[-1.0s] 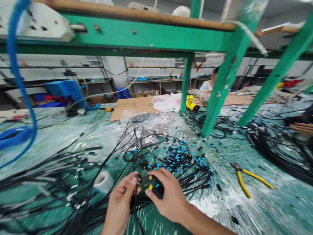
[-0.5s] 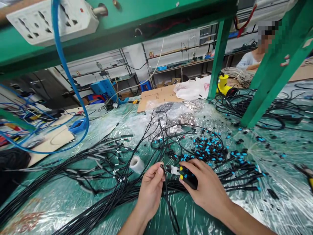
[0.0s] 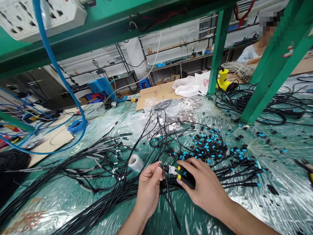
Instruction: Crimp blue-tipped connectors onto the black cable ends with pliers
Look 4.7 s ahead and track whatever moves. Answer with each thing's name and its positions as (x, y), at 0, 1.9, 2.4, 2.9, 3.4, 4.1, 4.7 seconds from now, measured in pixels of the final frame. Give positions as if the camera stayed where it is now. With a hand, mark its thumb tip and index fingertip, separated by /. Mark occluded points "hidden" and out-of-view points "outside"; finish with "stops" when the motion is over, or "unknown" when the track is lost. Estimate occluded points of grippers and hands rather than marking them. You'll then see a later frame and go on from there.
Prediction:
black-handled pliers with yellow collars: (180, 172) (179, 175) (179, 177) (179, 181) (179, 180) (178, 186) (179, 181)
thin black cable: (167, 185) hidden (169, 191) (168, 192) (169, 191) (167, 194) (171, 192)
right hand: (181, 179)/(177, 165) (183, 186)/(181, 172) (181, 183)/(177, 167) (180, 188)/(176, 179) (179, 188)/(176, 174) (175, 197)/(176, 198) (179, 187)/(176, 172)

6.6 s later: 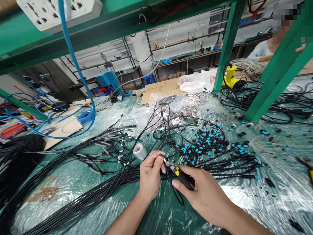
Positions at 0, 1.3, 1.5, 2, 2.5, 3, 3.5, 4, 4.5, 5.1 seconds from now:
left hand: (162, 156)/(165, 155) (163, 158)/(166, 153) (163, 158)/(167, 154) (162, 156)/(165, 154) (162, 157)/(164, 153) (162, 158)/(168, 166) (162, 157)/(166, 154) stops
right hand: (176, 181)/(179, 185) (179, 175)/(175, 159) (179, 174)/(176, 160) (174, 182)/(175, 184) (175, 179)/(176, 177) (177, 174)/(176, 157) (175, 177)/(173, 166) (174, 177)/(172, 173) (176, 176)/(173, 162) (176, 176)/(175, 174)

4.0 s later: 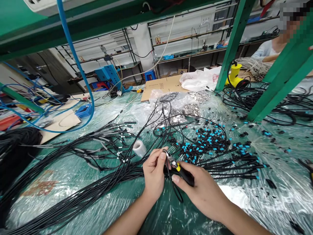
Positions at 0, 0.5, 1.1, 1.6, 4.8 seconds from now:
left hand: (164, 153)/(167, 149) (165, 154)/(167, 149) (166, 154)/(168, 150) (165, 153)/(168, 158) unknown
right hand: (175, 176)/(173, 172) (177, 174)/(174, 160) (177, 175)/(176, 172) (176, 177)/(177, 181) (179, 173)/(178, 165)

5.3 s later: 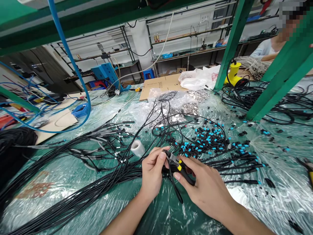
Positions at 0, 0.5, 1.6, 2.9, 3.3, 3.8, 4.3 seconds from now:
black-handled pliers with yellow collars: (180, 166) (180, 167) (179, 173) (180, 171) (181, 165) (180, 169) (181, 165)
left hand: (164, 153)/(168, 155) (162, 152)/(169, 156) (162, 152)/(168, 152) (163, 152)/(169, 151) (164, 154)/(169, 162) (164, 155)/(167, 152) (159, 149)/(165, 146)
right hand: (178, 174)/(176, 161) (178, 173)/(175, 160) (173, 182)/(172, 182) (177, 181)/(173, 184) (179, 172)/(178, 156) (178, 177)/(177, 175) (177, 174)/(175, 166)

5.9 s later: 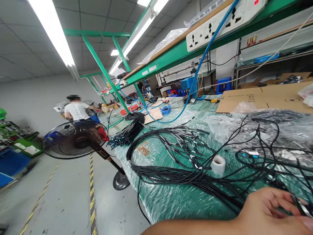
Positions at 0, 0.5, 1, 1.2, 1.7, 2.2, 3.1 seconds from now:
thin black cable: (295, 202) (294, 216) (293, 232) (299, 234) (305, 231) outside outside

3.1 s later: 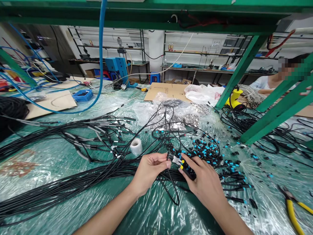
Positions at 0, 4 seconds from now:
black-handled pliers with yellow collars: (183, 165) (188, 171)
left hand: (172, 162)/(171, 158) (178, 162)/(171, 151)
right hand: (183, 170)/(181, 154) (182, 183)/(181, 180)

